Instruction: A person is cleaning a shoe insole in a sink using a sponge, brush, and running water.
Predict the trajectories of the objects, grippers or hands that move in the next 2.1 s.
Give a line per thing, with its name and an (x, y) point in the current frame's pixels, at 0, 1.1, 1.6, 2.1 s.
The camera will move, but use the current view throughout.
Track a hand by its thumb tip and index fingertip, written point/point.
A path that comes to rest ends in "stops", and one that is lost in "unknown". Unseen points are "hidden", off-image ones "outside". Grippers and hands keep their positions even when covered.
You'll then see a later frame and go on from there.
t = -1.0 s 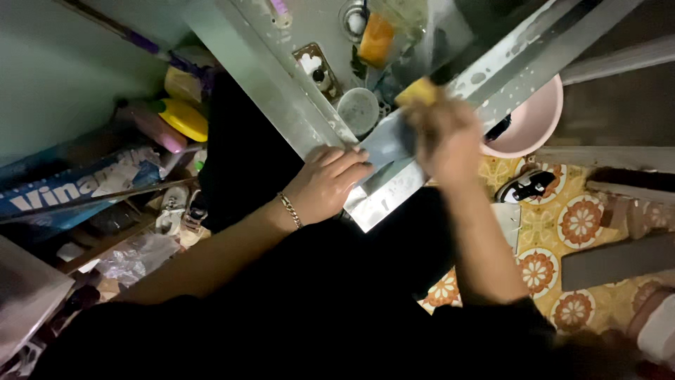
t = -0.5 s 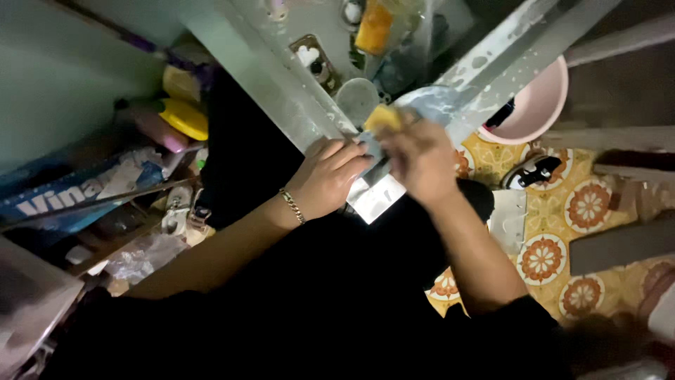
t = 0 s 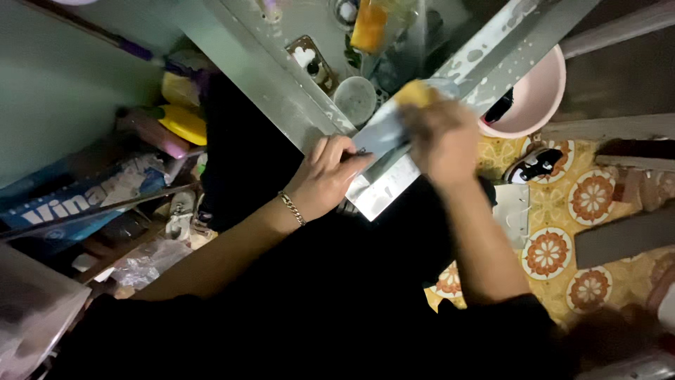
light blue shoe insole: (394, 123) (397, 119) (384, 127) (342, 85)
yellow scrubbing sponge: (415, 95) (369, 131) (398, 108) (375, 8)
left hand: (357, 164)/(371, 158) (358, 169)/(319, 145) (366, 173)/(334, 131) (336, 109)/(336, 85)
right hand: (408, 116)/(409, 114) (368, 152)/(368, 155) (394, 132)/(389, 130) (399, 17)/(406, 23)

